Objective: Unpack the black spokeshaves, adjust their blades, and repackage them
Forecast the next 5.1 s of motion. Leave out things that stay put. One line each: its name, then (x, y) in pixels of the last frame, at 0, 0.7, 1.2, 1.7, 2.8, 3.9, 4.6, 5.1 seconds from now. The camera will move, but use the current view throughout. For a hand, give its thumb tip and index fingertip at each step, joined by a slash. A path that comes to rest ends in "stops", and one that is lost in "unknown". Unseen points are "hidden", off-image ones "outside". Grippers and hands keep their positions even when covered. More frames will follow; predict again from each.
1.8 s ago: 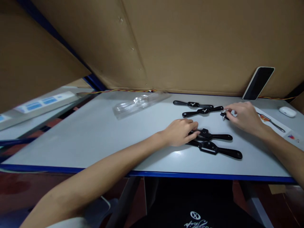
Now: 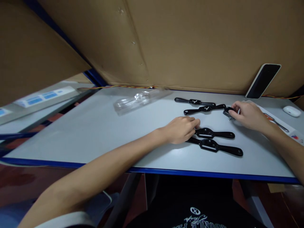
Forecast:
black spokeshave: (205, 109) (205, 109) (205, 109) (206, 109) (196, 112) (190, 114) (194, 111) (201, 113)
left hand: (192, 129)/(195, 130) (203, 146)/(199, 129) (203, 140)/(201, 129) (193, 115)/(193, 111) (188, 116)/(188, 113) (185, 118)/(192, 112) (187, 117)/(194, 114) (197, 131)/(204, 128)
right hand: (230, 111)/(231, 112) (228, 111)/(232, 113) (230, 110)/(230, 110) (231, 109)/(230, 110) (220, 121)/(222, 125) (214, 134)/(212, 134) (214, 134)/(212, 134) (213, 133)/(205, 128)

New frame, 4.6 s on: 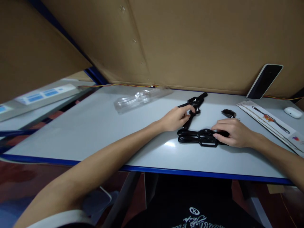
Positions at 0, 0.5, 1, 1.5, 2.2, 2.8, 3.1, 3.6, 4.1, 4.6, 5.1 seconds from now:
black spokeshave: (195, 111) (202, 112) (210, 111) (210, 120) (207, 126) (206, 128) stops
left hand: (187, 116)/(194, 114) (198, 131)/(204, 128) (198, 127)/(190, 131) (191, 116)/(187, 122) (197, 124)/(194, 129) (200, 128)/(200, 127) (200, 129)/(201, 127) stops
right hand: (214, 134)/(212, 134) (213, 133)/(206, 128) (220, 123)/(224, 124) (224, 126)/(216, 122) (216, 128)/(209, 124) (213, 126)/(210, 127) (212, 125)/(207, 128) (212, 125)/(204, 126) (214, 125)/(205, 131) (213, 126)/(205, 128) (212, 125)/(205, 131)

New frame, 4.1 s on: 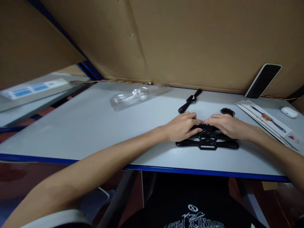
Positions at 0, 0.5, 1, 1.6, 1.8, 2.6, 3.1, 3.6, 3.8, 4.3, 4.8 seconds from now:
right hand: (212, 123)/(203, 129) (211, 125)/(203, 127) (211, 124)/(203, 130) (210, 123)/(203, 126) (208, 128)/(205, 126) (212, 128)/(212, 131) (210, 131)/(206, 131) (211, 130)/(204, 129) (210, 132)/(207, 132) (211, 128)/(209, 129) (210, 133)/(203, 130)

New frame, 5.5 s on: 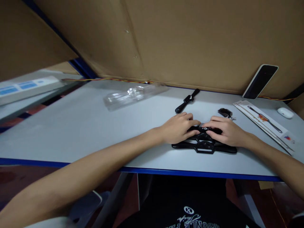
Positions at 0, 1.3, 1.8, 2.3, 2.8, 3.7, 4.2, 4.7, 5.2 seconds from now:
black spokeshave: (188, 99) (188, 99) (188, 99) (188, 99) (188, 99) (189, 105) (185, 107) (187, 106) (190, 109)
black blade cap: hidden (212, 124) (207, 122) (223, 110) (223, 114) (222, 116) (221, 118) (222, 119) (223, 118)
left hand: (199, 131)/(200, 125) (199, 131)/(200, 125) (198, 130)/(200, 120) (197, 130)/(201, 126) (198, 122)/(199, 127) (179, 112)/(183, 102) (189, 113)/(192, 110) (183, 111)/(186, 104) (182, 112)/(188, 105)
right hand: (208, 131)/(201, 129) (208, 129)/(206, 123) (211, 122)/(208, 121) (225, 110)/(220, 105) (224, 111)/(221, 110) (224, 111)/(222, 111) (223, 117)/(217, 120) (221, 119)/(212, 120) (219, 120)/(211, 119)

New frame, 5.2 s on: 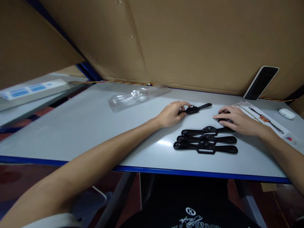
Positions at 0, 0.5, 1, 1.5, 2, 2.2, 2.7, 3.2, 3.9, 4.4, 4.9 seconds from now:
black spokeshave: (192, 110) (195, 114) (196, 119) (198, 121) (205, 125) (205, 124) (206, 127) stops
black blade cap: (224, 118) (225, 117) (226, 112) stops
left hand: (184, 113)/(190, 107) (183, 118)/(192, 112) (187, 120)/(193, 115) (189, 119)/(196, 118) (195, 125)/(203, 123) (197, 126)/(203, 123) (195, 125)/(202, 126) stops
right hand: (220, 121)/(213, 119) (224, 115)/(219, 114) (226, 123)/(221, 110) (228, 115)/(220, 108) (214, 124)/(206, 122) (215, 123)/(207, 121) (212, 124)/(206, 124) (212, 123)/(204, 125) (214, 122)/(210, 130) (213, 122)/(210, 122) (214, 128)/(206, 126)

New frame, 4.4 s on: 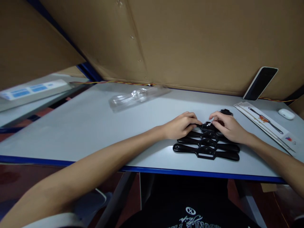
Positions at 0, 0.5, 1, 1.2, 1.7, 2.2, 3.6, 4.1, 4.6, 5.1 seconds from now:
right hand: (213, 122)/(210, 122) (214, 128)/(205, 127) (214, 126)/(211, 129) (214, 125)/(212, 128) (212, 128)/(205, 127) (212, 128)/(211, 131) (213, 125)/(213, 129) (211, 128)/(203, 126) (212, 127)/(209, 129) (212, 128)/(205, 129)

